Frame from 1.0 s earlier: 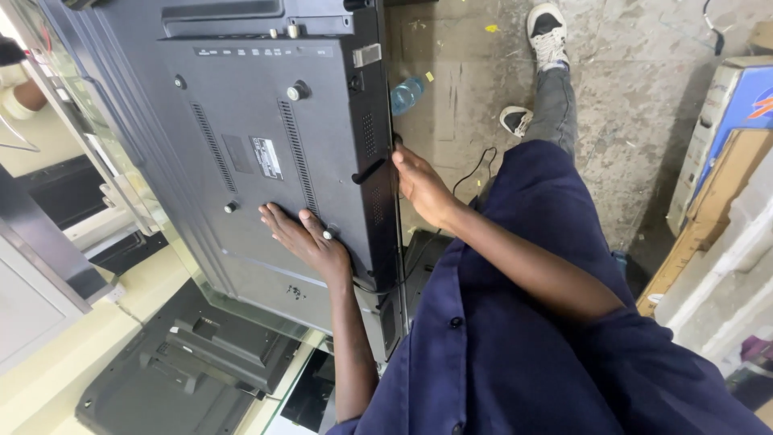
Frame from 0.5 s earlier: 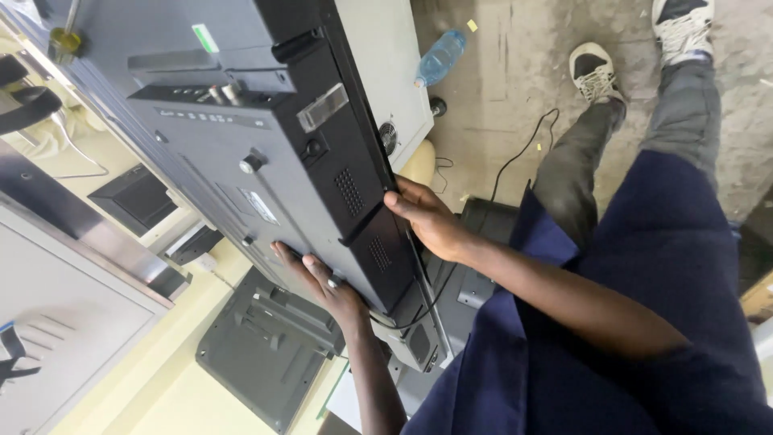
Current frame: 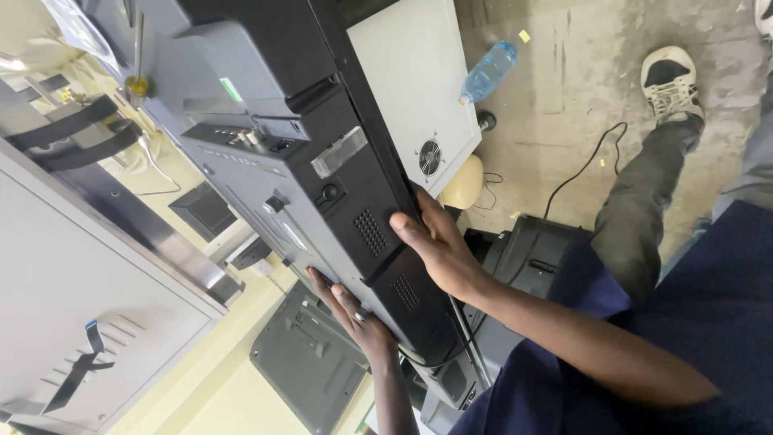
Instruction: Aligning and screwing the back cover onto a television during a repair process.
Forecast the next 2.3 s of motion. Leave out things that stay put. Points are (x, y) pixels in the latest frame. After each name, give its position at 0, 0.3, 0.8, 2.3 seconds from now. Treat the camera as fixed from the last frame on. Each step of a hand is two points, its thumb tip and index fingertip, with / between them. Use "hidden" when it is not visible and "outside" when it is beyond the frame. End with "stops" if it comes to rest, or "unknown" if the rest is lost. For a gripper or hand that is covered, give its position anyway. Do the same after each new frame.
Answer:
right hand: (398, 219)/(386, 181) (389, 210)/(381, 205) (417, 306)/(422, 241) (422, 312)/(414, 278)

